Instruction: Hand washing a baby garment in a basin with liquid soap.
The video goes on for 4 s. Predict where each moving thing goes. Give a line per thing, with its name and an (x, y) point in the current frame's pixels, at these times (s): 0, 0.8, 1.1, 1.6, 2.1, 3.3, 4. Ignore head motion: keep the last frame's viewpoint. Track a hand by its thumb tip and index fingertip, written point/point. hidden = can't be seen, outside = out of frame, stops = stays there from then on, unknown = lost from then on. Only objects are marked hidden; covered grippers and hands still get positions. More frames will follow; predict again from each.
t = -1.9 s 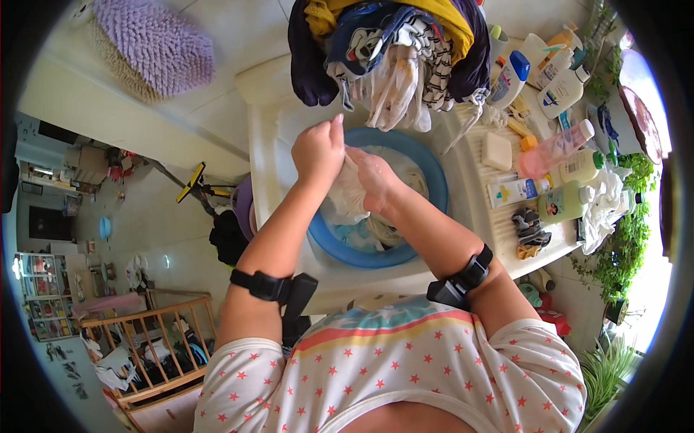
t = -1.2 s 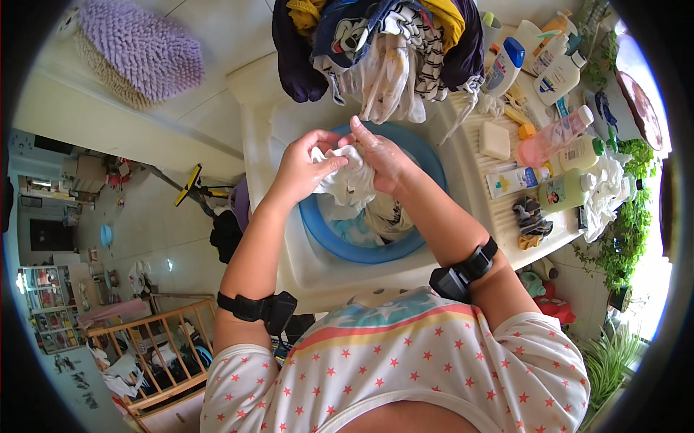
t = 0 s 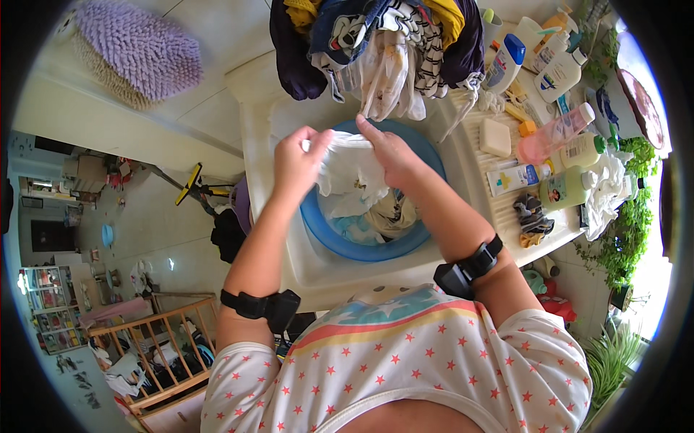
white baby garment: (349, 170) (339, 194) (342, 192) (340, 187) (338, 182) (345, 173) (338, 171)
left hand: (336, 138)/(331, 149) (341, 126)/(335, 147) (340, 124)/(336, 143) (343, 122)/(339, 144) (325, 124)/(330, 143) (318, 137)/(322, 147) (323, 150)/(322, 148)
right hand: (355, 125)/(349, 146) (344, 136)/(326, 147) (342, 137)/(322, 143) (346, 137)/(327, 144) (338, 139)/(321, 154) (373, 135)/(352, 146) (350, 141)/(340, 145)

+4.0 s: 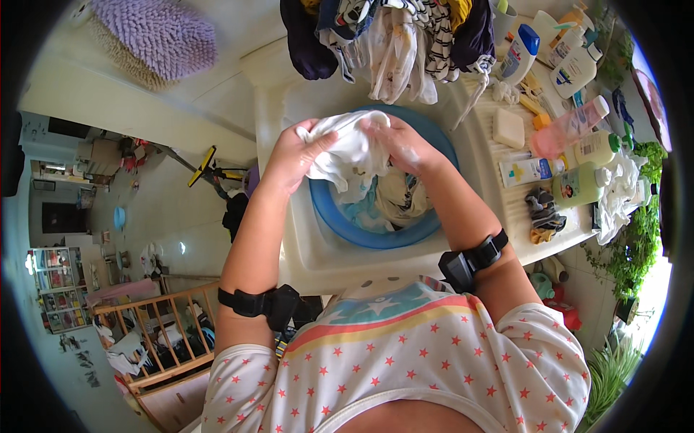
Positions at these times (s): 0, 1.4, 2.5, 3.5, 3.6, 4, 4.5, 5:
white baby garment: (348, 152) (347, 178) (375, 167) (365, 141) (365, 176) (351, 177) (357, 142) (360, 152)
left hand: (333, 129)/(333, 128) (348, 120)/(343, 134) (378, 138)/(369, 129) (383, 141)/(387, 132) (368, 127)/(368, 119) (355, 116)/(353, 106) (385, 144)/(385, 132) (343, 173)/(345, 162)
right hand: (361, 122)/(351, 126) (351, 131)/(336, 143) (384, 126)/(361, 135) (368, 129)/(359, 136) (363, 128)/(350, 136) (349, 130)/(334, 138) (365, 134)/(357, 140) (383, 115)/(367, 123)

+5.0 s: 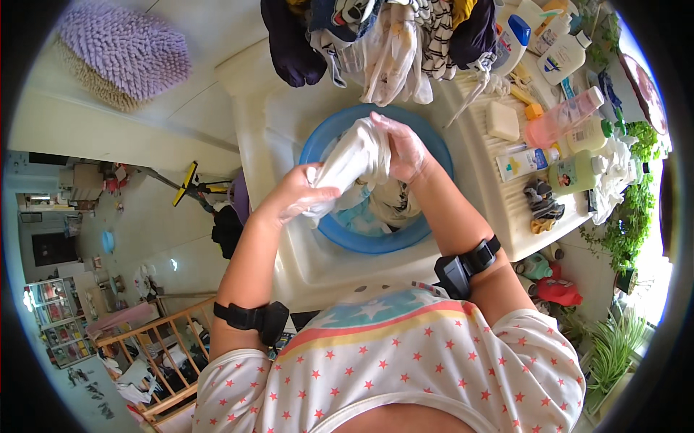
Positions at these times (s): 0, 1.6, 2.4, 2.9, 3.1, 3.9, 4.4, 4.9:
white baby garment: (352, 159) (361, 158) (358, 160) (370, 199) (370, 140) (354, 185) (362, 141) (354, 176)
left hand: (337, 184)/(337, 170) (342, 148)/(346, 140) (318, 140)/(323, 144) (379, 139)/(364, 152) (380, 138)/(367, 150) (360, 135)/(354, 139) (379, 133)/(370, 145) (347, 123)/(343, 135)
right hand: (374, 118)/(358, 128) (396, 109)/(379, 122) (380, 137)/(370, 138) (363, 126)/(346, 137) (364, 126)/(341, 136) (352, 140)/(339, 142) (375, 131)/(355, 132) (355, 129)/(338, 139)

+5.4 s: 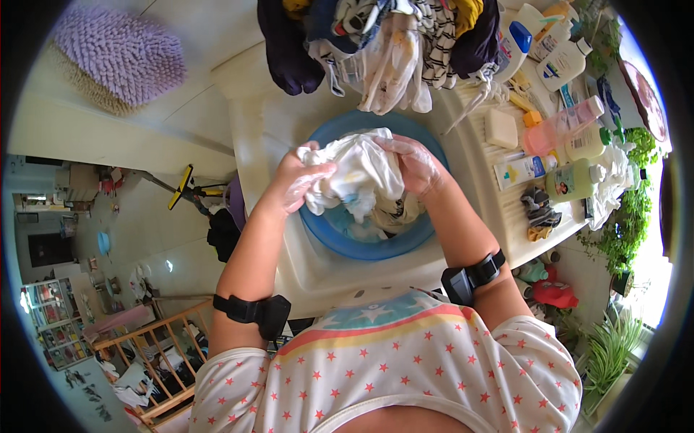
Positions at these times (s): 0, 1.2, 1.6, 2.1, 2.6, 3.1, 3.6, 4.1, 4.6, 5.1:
white baby garment: (354, 171) (332, 171) (342, 168) (330, 168) (328, 170) (364, 176) (351, 148) (351, 179) (376, 161) (354, 166)
left hand: (334, 169)/(324, 158) (296, 147)/(322, 134) unknown
right hand: (381, 139)/(366, 139) (374, 163)/(355, 150) (392, 129)/(370, 123) (386, 153)/(374, 121) (379, 144)/(362, 149) (358, 134)/(340, 143) (368, 134)/(349, 137) (358, 134)/(340, 138) (368, 140)/(350, 144) (366, 126)/(343, 138)

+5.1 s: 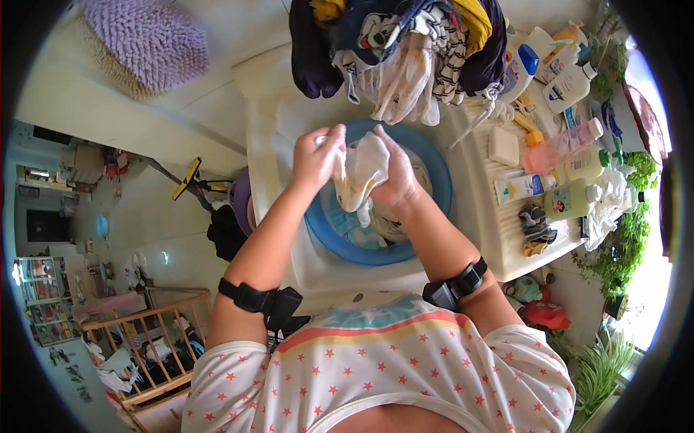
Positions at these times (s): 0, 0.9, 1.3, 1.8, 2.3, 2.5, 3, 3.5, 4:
white baby garment: (361, 171) (362, 172) (355, 164) (351, 155) (355, 141) (366, 163) (353, 143) (354, 187) (366, 179)
left hand: (340, 127)/(342, 146) (358, 163)/(357, 122) (345, 155)/(343, 139) (355, 152)/(362, 139) (380, 178)/(370, 140) (368, 143)/(374, 121) (380, 172)/(372, 138) (346, 126)/(347, 123) (367, 152)/(357, 131)
right hand: (376, 134)/(353, 143) (377, 137)/(354, 141) (374, 138)/(353, 143) (355, 151)/(348, 149) (374, 131)/(355, 140) (365, 142)/(346, 147) (378, 132)/(359, 139) (357, 137)/(341, 146) (367, 131)/(352, 148)

